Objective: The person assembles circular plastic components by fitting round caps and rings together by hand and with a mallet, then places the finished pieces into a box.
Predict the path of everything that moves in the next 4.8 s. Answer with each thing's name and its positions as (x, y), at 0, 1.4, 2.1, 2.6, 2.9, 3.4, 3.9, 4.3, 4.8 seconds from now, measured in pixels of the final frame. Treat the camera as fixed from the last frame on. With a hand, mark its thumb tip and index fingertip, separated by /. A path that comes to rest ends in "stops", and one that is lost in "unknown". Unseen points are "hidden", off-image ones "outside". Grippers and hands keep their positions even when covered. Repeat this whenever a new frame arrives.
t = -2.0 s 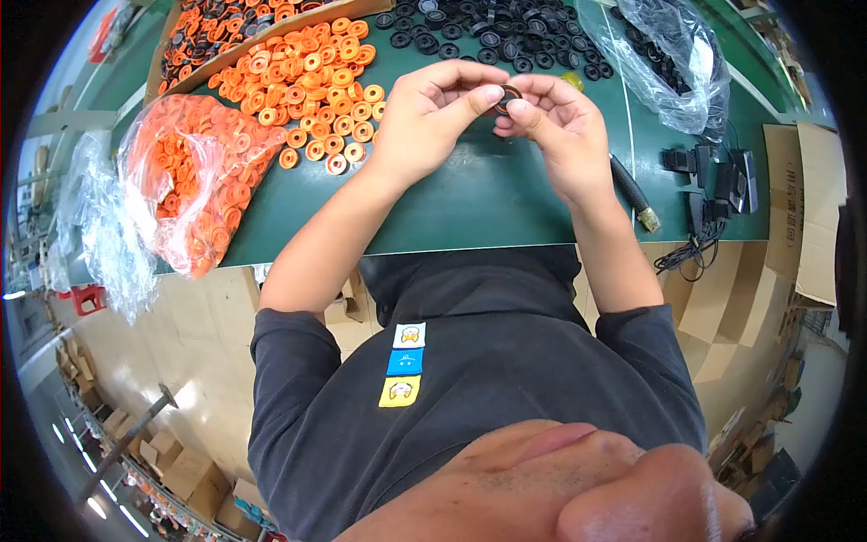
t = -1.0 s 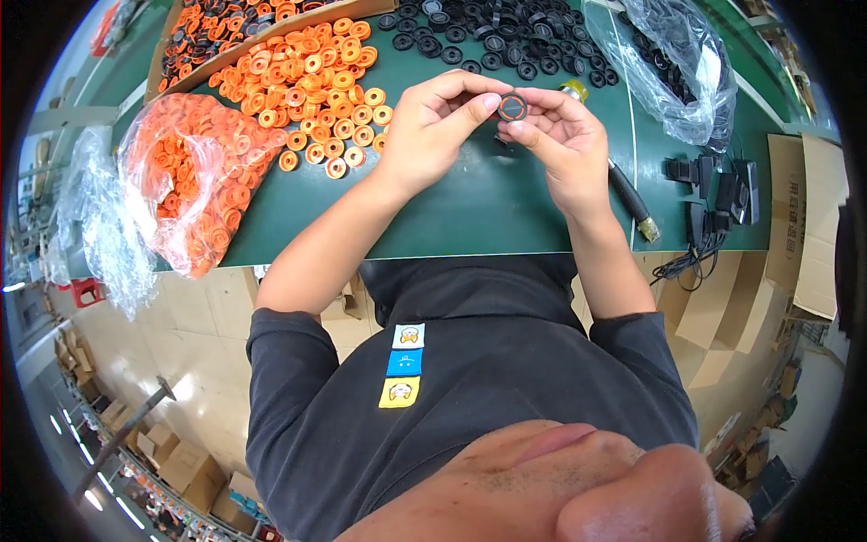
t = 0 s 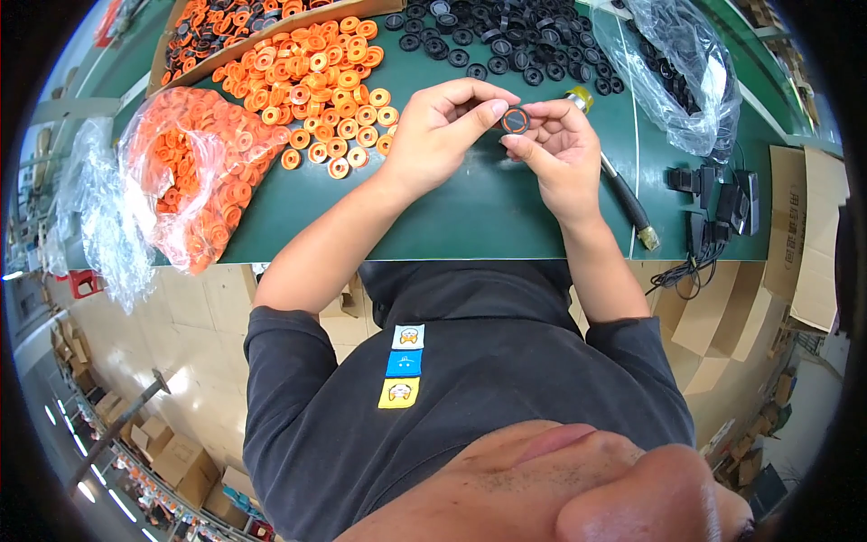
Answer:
black round cap: (515, 121) (483, 284) (472, 290) (465, 293) (462, 280) (463, 289) hidden hidden hidden
orange plastic ring: (515, 121) (491, 285) (474, 309) (474, 292) (471, 281) (472, 289) (465, 314) stops
left hand: (498, 103)/(512, 101) (480, 295)/(489, 268) (465, 313)/(480, 279) (464, 296)/(467, 277) (460, 295)/(464, 273) (464, 301)/(468, 277) (458, 319)/(465, 297) (459, 323)/(459, 304) (459, 324)/(465, 297)
right hand: (507, 140)/(523, 109) (491, 298)/(496, 278) (475, 319)/(470, 300) (474, 307)/(478, 284) (474, 302)/(475, 275) (476, 305)/(474, 288) (475, 318)/(472, 307) (474, 327)/(459, 309) (470, 330)/(469, 312)

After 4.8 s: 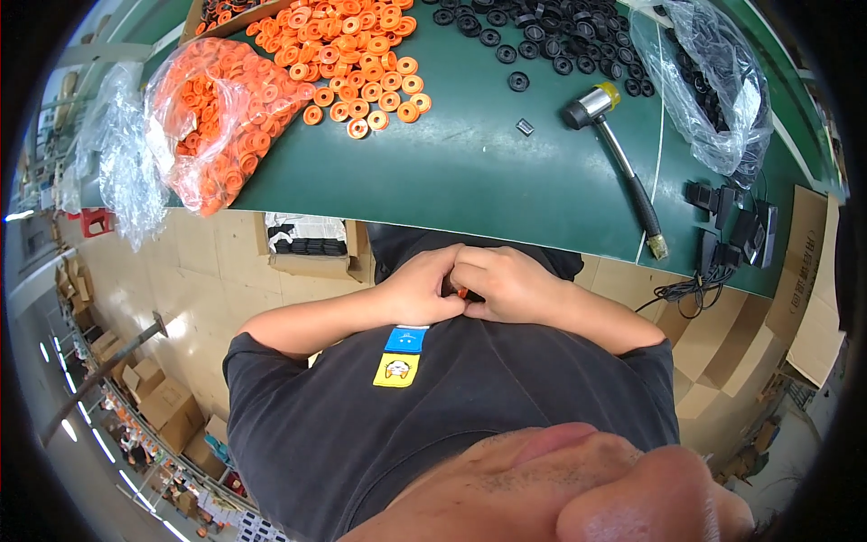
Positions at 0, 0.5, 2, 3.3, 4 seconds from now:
black round cap: hidden (462, 261) (544, 89) (536, 95) (534, 97)
orange plastic ring: (462, 291) (475, 264) (525, 87) (525, 94) (530, 97)
left hand: (455, 299)/(466, 273) (460, 277)/(472, 251) (521, 91)/(525, 68) (520, 100)/(536, 78) (518, 103)/(533, 79)
right hand: (465, 306)/(466, 287) (475, 280)/(471, 261) (537, 105)/(547, 74) (533, 110)/(539, 80) (529, 112)/(538, 82)

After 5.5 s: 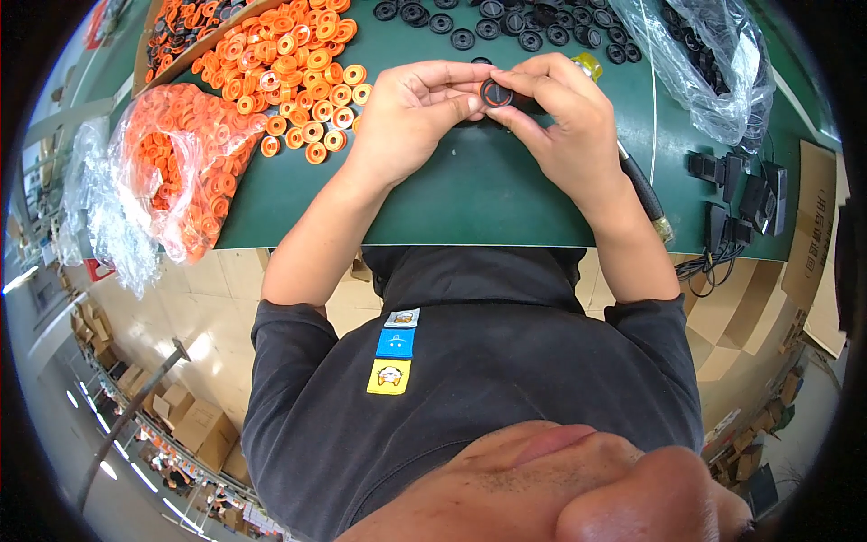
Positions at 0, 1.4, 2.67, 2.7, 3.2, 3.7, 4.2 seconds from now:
black round cap: (496, 92) (495, 82) (518, 99) (519, 97) (508, 96) stops
orange plastic ring: (493, 92) (491, 73) hidden hidden (509, 98) stops
mallet with yellow and black head: (623, 156) (623, 156) (612, 144) (614, 145) (589, 194) (573, 162) (571, 166)
left hand: (479, 99)/(491, 72) (484, 91)/(476, 61) (511, 99)/(513, 90) (512, 99)/(515, 89) (484, 97)/(505, 77) (476, 73)/(485, 60) (462, 59)/(476, 44)
right hand: (499, 112)/(497, 76) (499, 92)/(496, 61) (616, 155)/(627, 125) (620, 168)/(631, 139) (575, 208)/(571, 183) (583, 200)/(585, 151) (582, 202)/(585, 156)

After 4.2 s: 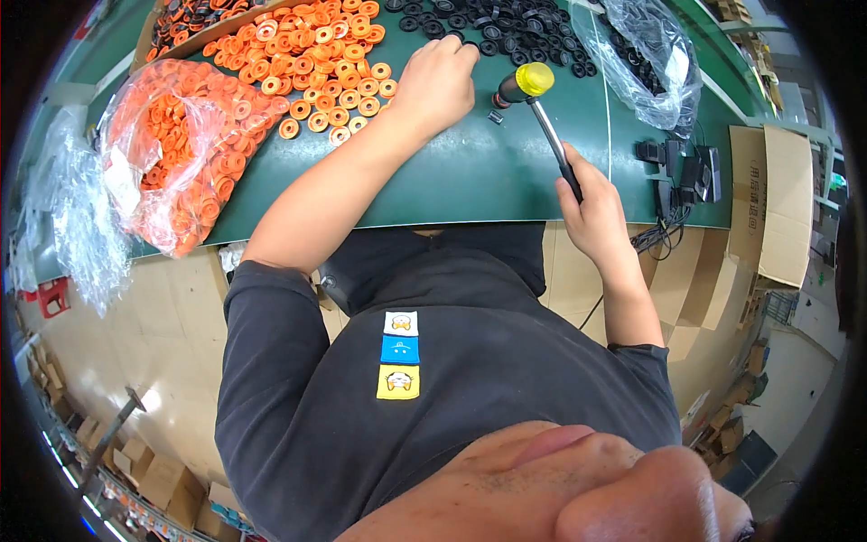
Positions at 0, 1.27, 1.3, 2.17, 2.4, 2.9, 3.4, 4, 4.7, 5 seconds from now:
black round cap: (500, 100) (500, 100) (500, 100) outside outside hidden hidden hidden hidden hidden
orange plastic ring: (499, 103) (499, 103) (499, 103) outside outside hidden hidden hidden hidden hidden
mallet with yellow and black head: (557, 149) (575, 170) (574, 171) (598, 142) stops
black round cap: (471, 45) (471, 45) (471, 45) (471, 45) (471, 45) (471, 45) (478, 68) (507, 58) (504, 62) (496, 67)
orange plastic ring: hidden hidden hidden hidden hidden hidden (429, 32) (473, 78) (476, 78) (481, 79)
left hand: (460, 72)/(471, 60) (486, 102)/(494, 78) (492, 107)/(497, 82) outside outside (364, 45)/(362, 24) (441, 43)/(434, 23) (476, 92)/(477, 67) (472, 88)/(478, 65) (471, 88)/(478, 68)
right hand: (562, 181)/(563, 144) (567, 197)/(568, 167) (567, 196)/(567, 166) (500, 213)/(495, 198) (503, 214)/(499, 204) (477, 119)/(466, 81) (463, 89)/(463, 80) (486, 87)/(491, 60) stops

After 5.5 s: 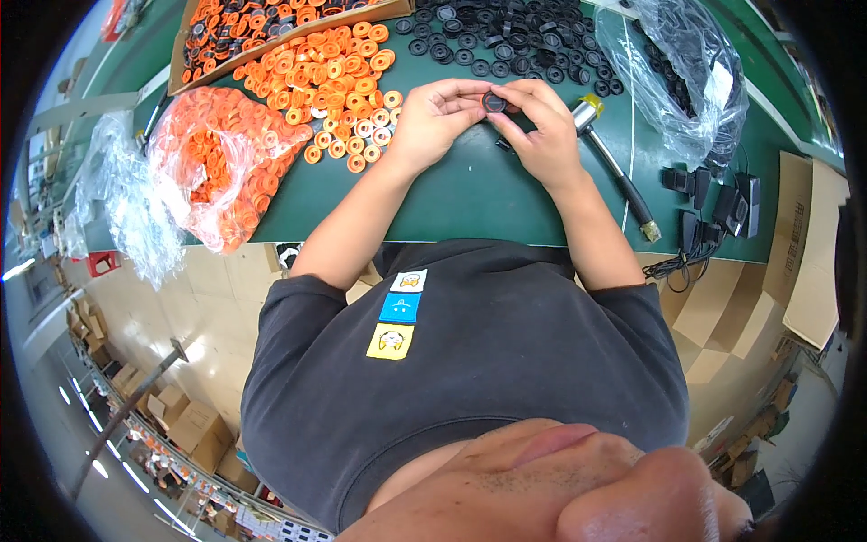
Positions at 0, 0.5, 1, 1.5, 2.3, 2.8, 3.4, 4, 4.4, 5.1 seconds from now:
mallet with yellow and black head: (615, 168) (615, 168) (615, 168) (615, 168) (615, 168) (615, 168) (591, 196) (550, 160) (547, 177) (582, 172)
orange plastic ring: (490, 102) hidden hidden hidden (492, 92) (498, 102) (498, 120) stops
left hand: (483, 113)/(489, 86) (480, 112)/(487, 86) (479, 112)/(486, 85) (477, 112)/(485, 87) (485, 102)/(483, 88) (490, 107)/(491, 95) (482, 100)/(486, 85) (471, 91)/(473, 71) (467, 88)/(470, 67) (495, 128)/(496, 110)

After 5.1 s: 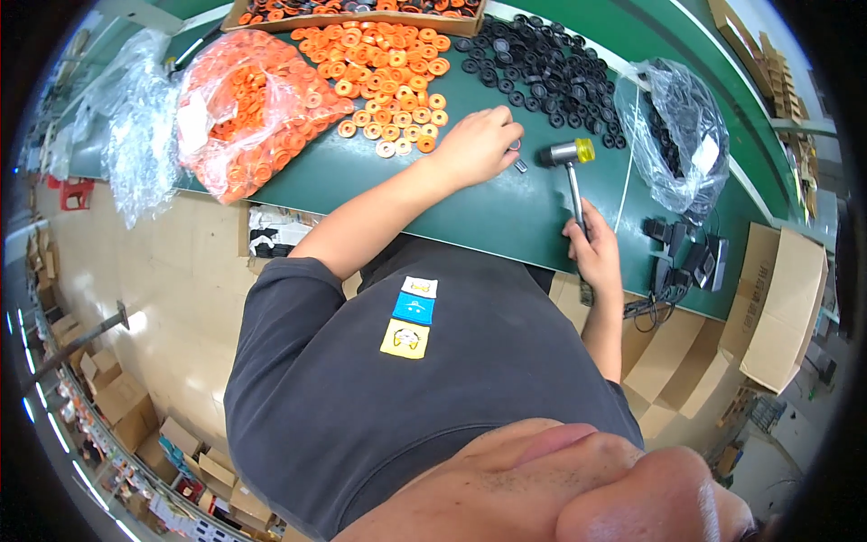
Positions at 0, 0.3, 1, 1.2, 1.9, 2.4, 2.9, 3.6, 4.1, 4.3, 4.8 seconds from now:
mallet with yellow and black head: (577, 209) (594, 197) (599, 206) stops
black round cap: (513, 144) (463, 44) hidden hidden hidden hidden hidden hidden hidden hidden hidden
black round cap: hidden hidden (472, 65) (480, 84) (538, 117) (535, 121) (525, 124) (522, 126) stops
orange plastic ring: hidden hidden hidden (468, 66) (516, 121) stops
left hand: (511, 155)/(515, 140) (474, 46)/(475, 31) (442, 62)/(444, 53) (466, 65)/(465, 55) (514, 130)/(516, 111) (512, 128)/(519, 109) (511, 130)/(519, 113) (507, 130)/(518, 114) (504, 130)/(516, 113) (508, 131)/(518, 115) (511, 128)/(507, 108)
right hand: (569, 230)/(571, 202) (605, 209)/(608, 191) (485, 93)/(477, 71) (485, 93)/(479, 81) (527, 130)/(537, 107) (526, 132)/(535, 107) (519, 137)/(528, 114) (515, 139)/(526, 115) (514, 141)/(526, 118) (513, 142)/(525, 120) (518, 131)/(521, 115)

